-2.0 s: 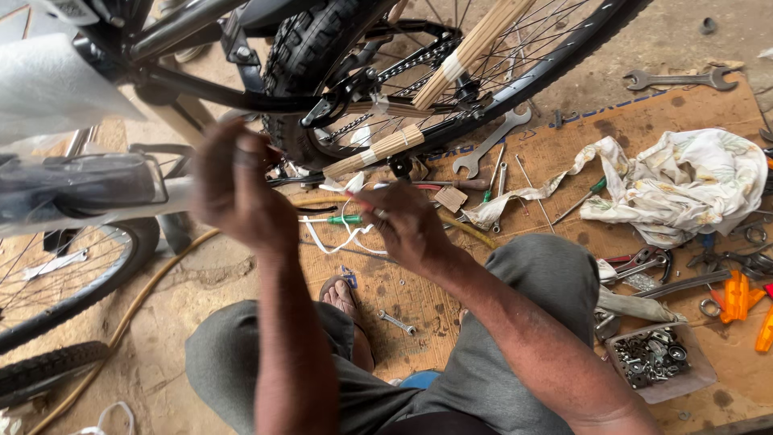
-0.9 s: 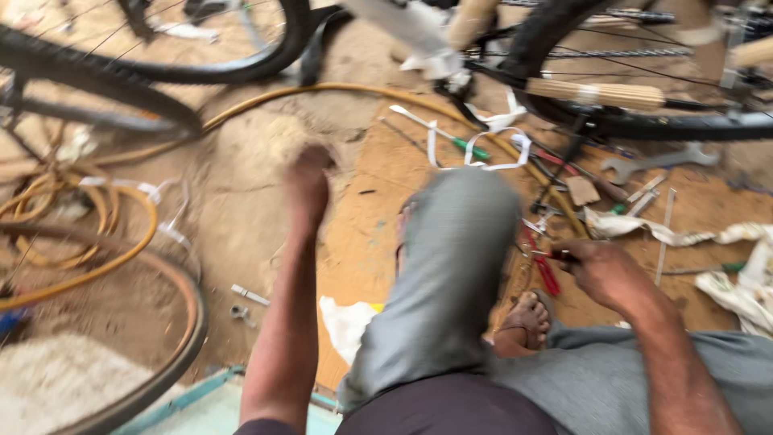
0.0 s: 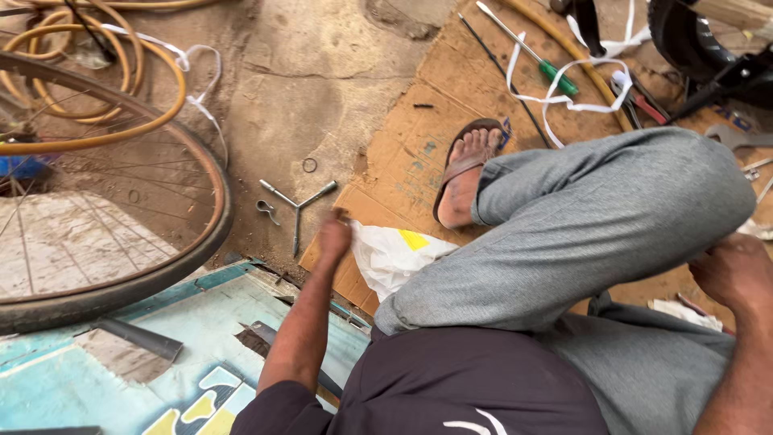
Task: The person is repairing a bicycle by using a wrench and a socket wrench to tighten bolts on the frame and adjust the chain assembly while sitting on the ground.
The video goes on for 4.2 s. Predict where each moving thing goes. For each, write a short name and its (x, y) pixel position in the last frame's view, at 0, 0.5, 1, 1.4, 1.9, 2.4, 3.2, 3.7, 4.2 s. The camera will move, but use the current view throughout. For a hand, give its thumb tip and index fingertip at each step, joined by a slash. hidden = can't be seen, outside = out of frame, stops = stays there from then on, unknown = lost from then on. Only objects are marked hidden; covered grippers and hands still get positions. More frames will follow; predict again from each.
silver Y-shaped socket wrench: (298, 207) (337, 223) (740, 190) outside outside outside outside outside outside
small red three-way hex key: (660, 229) (687, 226) (623, 209) stops
left hand: (349, 212)/(346, 203) (350, 230)/(333, 222) (564, 184)/(596, 152) (765, 231)/outside outside outside outside outside outside
right hand: (688, 251)/(692, 251) (703, 240)/(722, 223) outside (768, 253)/outside outside outside outside outside outside

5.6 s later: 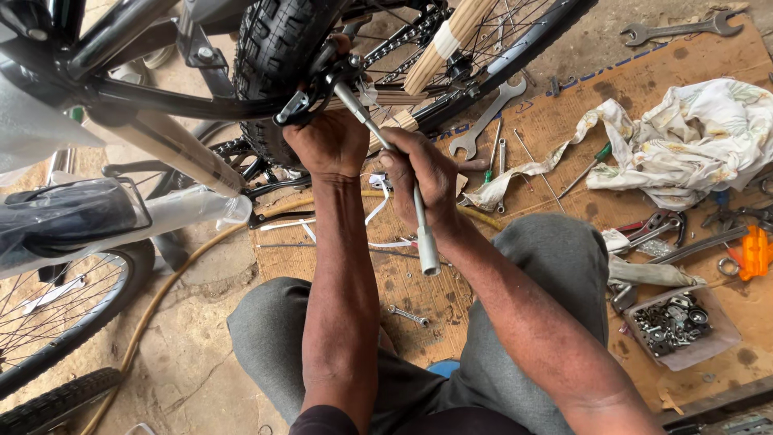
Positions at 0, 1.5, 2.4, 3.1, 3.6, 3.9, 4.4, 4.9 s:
silver Y-shaped socket wrench: (407, 167) (423, 169) (431, 162) (419, 158) (422, 156) (427, 150) (417, 157) (421, 179)
black bicycle brake caliper: (314, 97) (349, 91) (332, 88) (327, 82) (318, 80) (320, 83) (317, 78) (312, 80)
left hand: (300, 80)/(312, 38) (326, 96)/(328, 81) (270, 122)/(212, 116) (309, 106)/(300, 102) (295, 107)/(305, 109) (299, 109)/(311, 113) (296, 109)/(303, 104) (280, 97)/(285, 98)
right hand: (387, 155)/(385, 139) (408, 153)/(397, 130) (417, 147)/(405, 123) (406, 147)/(391, 126) (409, 143)/(392, 122) (413, 137)/(393, 117) (401, 150)/(391, 122) (412, 167)/(401, 159)

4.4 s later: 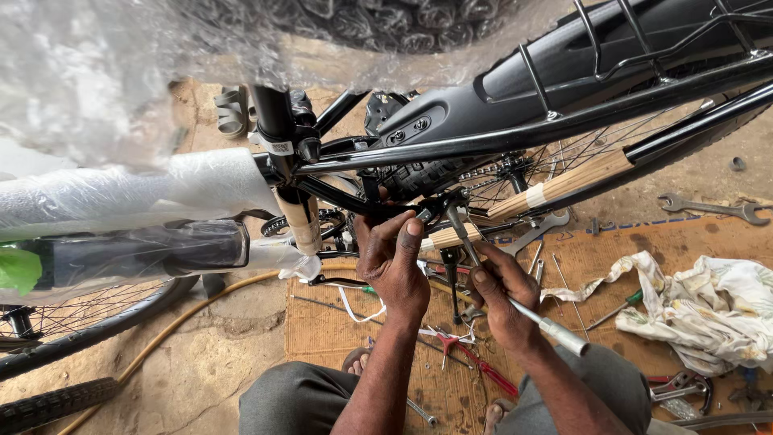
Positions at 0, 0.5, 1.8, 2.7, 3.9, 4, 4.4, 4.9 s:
silver Y-shaped socket wrench: (489, 283) (485, 299) (494, 282) (504, 279) (503, 315) (520, 305) (641, 198) (612, 200)
black bicycle brake caliper: (435, 208) (429, 206) (437, 216) (435, 218) (406, 207) (407, 205) (410, 213) (413, 215)
left hand: (412, 228)/(414, 222) (401, 214)/(400, 211) (420, 234)/(421, 233) (418, 235)/(422, 237) (363, 210)/(357, 210) (367, 206)/(358, 204) (370, 219)/(367, 221) (376, 225)/(370, 217)
right hand: (477, 272)/(473, 246) (480, 286)/(470, 275) (490, 262)/(480, 250) (489, 266)/(478, 247) (483, 305)/(468, 298) (507, 290)/(488, 275) (664, 179)/(664, 146) (608, 185)/(621, 169)

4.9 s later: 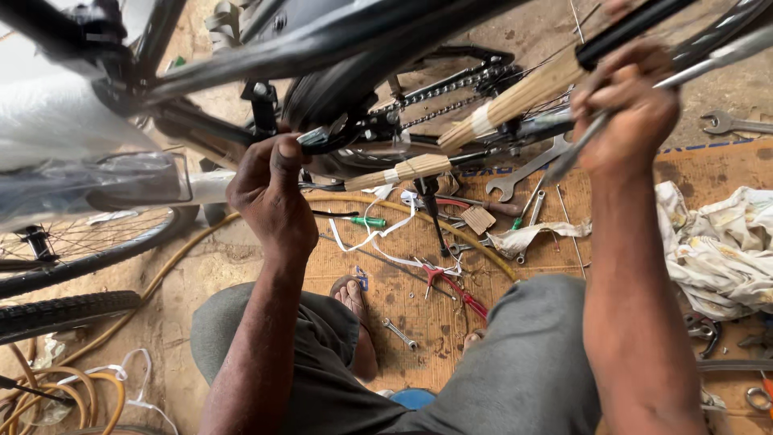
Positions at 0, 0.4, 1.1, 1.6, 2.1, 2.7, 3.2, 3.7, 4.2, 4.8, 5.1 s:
silver Y-shaped socket wrench: (618, 103) (600, 129) (598, 140) (600, 140) (563, 201) (482, 269) (398, 212) (394, 224) (388, 219) (386, 226) (378, 229)
bicycle rear wheel with knobby black tyre: (501, 79) (498, 70) (495, 72) (496, 68) (477, 75) stops
black bicycle brake caliper: (336, 133) (336, 130) (332, 132) (333, 128) (326, 112) (320, 102) (341, 87) (327, 107) (329, 103) (327, 101) (322, 107)
left hand: (290, 145)/(297, 139) (288, 146)/(292, 142) (284, 143)/(292, 140) (285, 135)/(294, 135) (270, 110)/(282, 123) (272, 139)/(289, 132) (337, 105)/(352, 101) (328, 105)/(344, 74) (326, 107)/(336, 97) (329, 103)/(344, 88) (324, 103)/(342, 79)
right hand: (614, 82)/(632, 58) (577, 109)/(562, 110) (578, 118)/(559, 124) (576, 123)/(560, 127) (533, 158)/(536, 178) (451, 259)/(447, 243) (386, 191)/(383, 172) (384, 202)/(381, 180) (368, 199)/(373, 169) (373, 192)/(374, 159) (367, 202)/(366, 170)

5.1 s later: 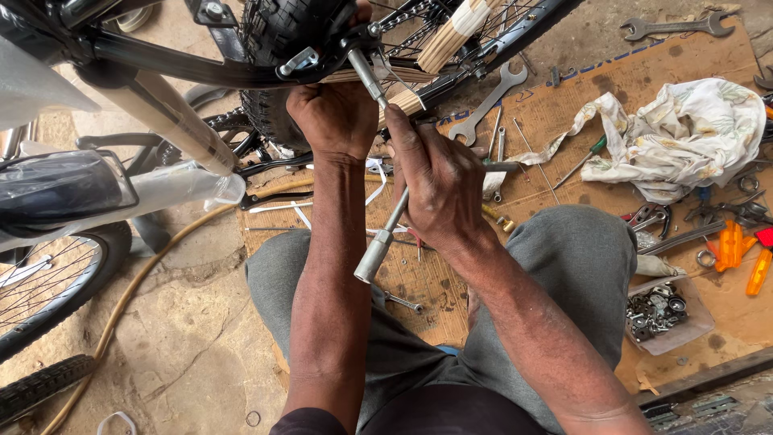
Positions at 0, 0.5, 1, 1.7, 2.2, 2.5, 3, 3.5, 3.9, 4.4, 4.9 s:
silver Y-shaped socket wrench: (418, 167) (424, 155) (421, 158) (415, 150) (417, 149) (418, 153) (421, 160) (427, 167) (513, 133) (473, 147) (423, 154)
black bicycle brake caliper: (318, 59) (318, 57) (306, 51) (310, 57) (311, 58) (310, 60) (312, 59) (321, 64) (325, 73) (312, 63) (318, 56)
left hand: (315, 57)/(336, 22) (319, 63)/(331, 37) (312, 59)/(328, 26) (305, 44)/(330, 5) (307, 45)/(330, 9) (306, 48)/(330, 10) (311, 47)/(329, 9) (313, 50)/(327, 8) (338, 94)/(309, 90) (322, 84)/(328, 93) (322, 78)/(337, 82)
right hand: (398, 144)/(396, 104) (403, 141)/(400, 113) (407, 136)/(394, 114) (392, 137)/(390, 103) (393, 132)/(386, 101) (394, 133)/(384, 108) (408, 133)/(394, 116) (410, 150)/(403, 129) (506, 109)/(506, 84) (459, 128)/(455, 109) (402, 138)/(397, 110)

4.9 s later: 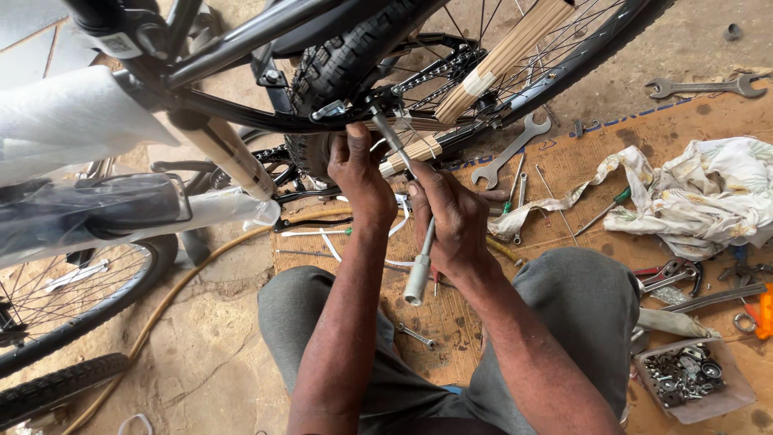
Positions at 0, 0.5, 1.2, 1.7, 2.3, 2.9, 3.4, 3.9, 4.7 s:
silver Y-shaped socket wrench: (435, 199) (429, 207) (431, 205) (430, 203) (428, 198) (427, 196) (427, 196) (426, 192) (498, 193)
black bicycle brake caliper: (350, 109) (356, 108) (353, 109) (353, 107) (350, 109) (333, 107) (333, 108) (330, 109) (344, 108)
left hand: (352, 127)/(365, 129) (357, 125)/(373, 127) (353, 127)/(373, 133) (355, 129)/(372, 135) (345, 113)/(369, 78) (341, 96)/(364, 71) (342, 99)/(364, 70) (334, 100)/(359, 70) (329, 112)/(307, 101)
right hand: (417, 184)/(414, 160) (408, 185)/(408, 162) (415, 185)/(413, 162) (416, 183)/(415, 160) (415, 177)/(409, 153) (409, 180)/(408, 149) (410, 175)/(407, 150) (407, 171)/(406, 156) (493, 169)/(477, 162)

